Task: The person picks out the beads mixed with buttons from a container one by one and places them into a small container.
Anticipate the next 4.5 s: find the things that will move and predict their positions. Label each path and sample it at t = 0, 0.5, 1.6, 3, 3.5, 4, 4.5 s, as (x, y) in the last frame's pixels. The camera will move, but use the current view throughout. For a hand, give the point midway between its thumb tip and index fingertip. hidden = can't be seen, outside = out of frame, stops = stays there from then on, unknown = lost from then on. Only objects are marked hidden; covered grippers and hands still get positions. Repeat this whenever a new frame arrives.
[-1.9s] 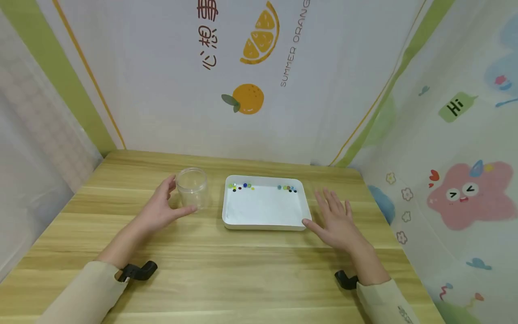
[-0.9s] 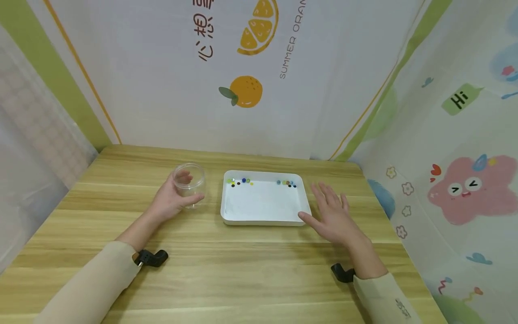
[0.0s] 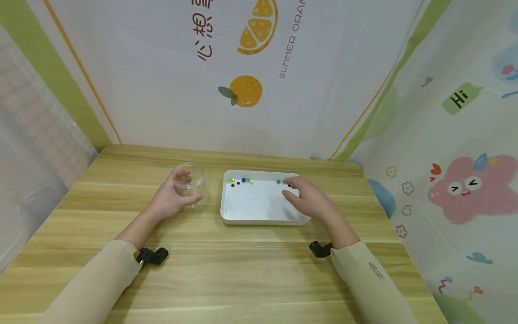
right hand: (279, 188) (268, 185) (276, 181) (276, 189) (277, 190) (273, 189) (264, 186)

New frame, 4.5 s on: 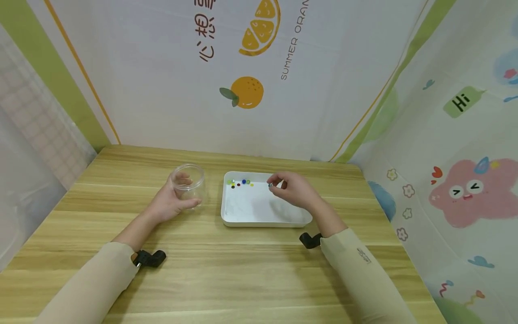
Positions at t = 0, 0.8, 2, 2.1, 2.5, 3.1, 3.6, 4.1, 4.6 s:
blue-gray glass bead: (270, 185) (226, 170) hidden hidden (198, 189) stops
right hand: (265, 188) (220, 172) (179, 180) (180, 179) (192, 176) (223, 179) (245, 180) (260, 175) (280, 177)

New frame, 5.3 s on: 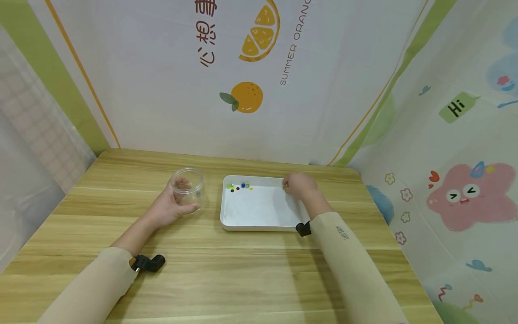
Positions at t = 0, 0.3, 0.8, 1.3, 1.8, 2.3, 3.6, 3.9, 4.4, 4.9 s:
yellow-green glass bead: hidden hidden hidden hidden hidden hidden (248, 165) (235, 162) (211, 162) (195, 174)
right hand: (280, 186) (283, 189) (284, 192) (281, 188) (279, 183) (277, 179) (243, 168) (230, 163) (206, 164) (189, 176)

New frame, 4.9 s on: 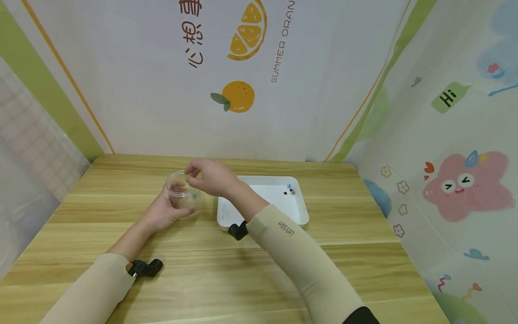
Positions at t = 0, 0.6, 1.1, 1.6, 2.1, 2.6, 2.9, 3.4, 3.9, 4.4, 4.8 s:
amber glass bead: (292, 192) (292, 192) hidden hidden hidden hidden hidden hidden hidden (271, 178) (267, 173)
right hand: (183, 178) (200, 174) (230, 179) (259, 179) (271, 178) (281, 186) (283, 190) (285, 190) (281, 191) (269, 179) (264, 173)

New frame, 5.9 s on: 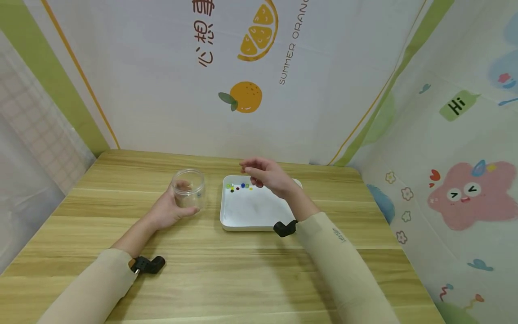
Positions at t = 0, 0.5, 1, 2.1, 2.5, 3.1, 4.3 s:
amber glass bead: (241, 167) (224, 165) (209, 171) hidden hidden hidden hidden
right hand: (239, 169) (221, 165) (205, 173) (204, 175) (225, 175) (246, 175) (243, 186)

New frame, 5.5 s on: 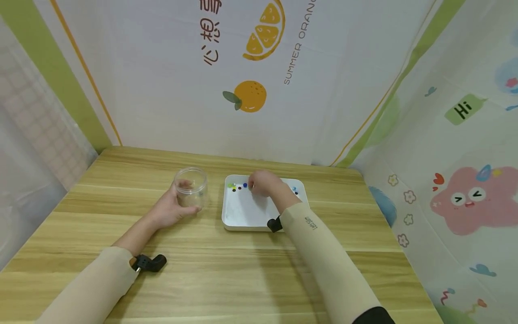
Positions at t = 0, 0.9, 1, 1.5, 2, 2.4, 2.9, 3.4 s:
olive-green glass bead: hidden (254, 185) (255, 185) (260, 184) (254, 182) (245, 175) (227, 166) (206, 166)
right hand: (247, 191) (249, 187) (250, 187) (256, 186) (250, 184) (240, 177) (222, 168) (201, 168)

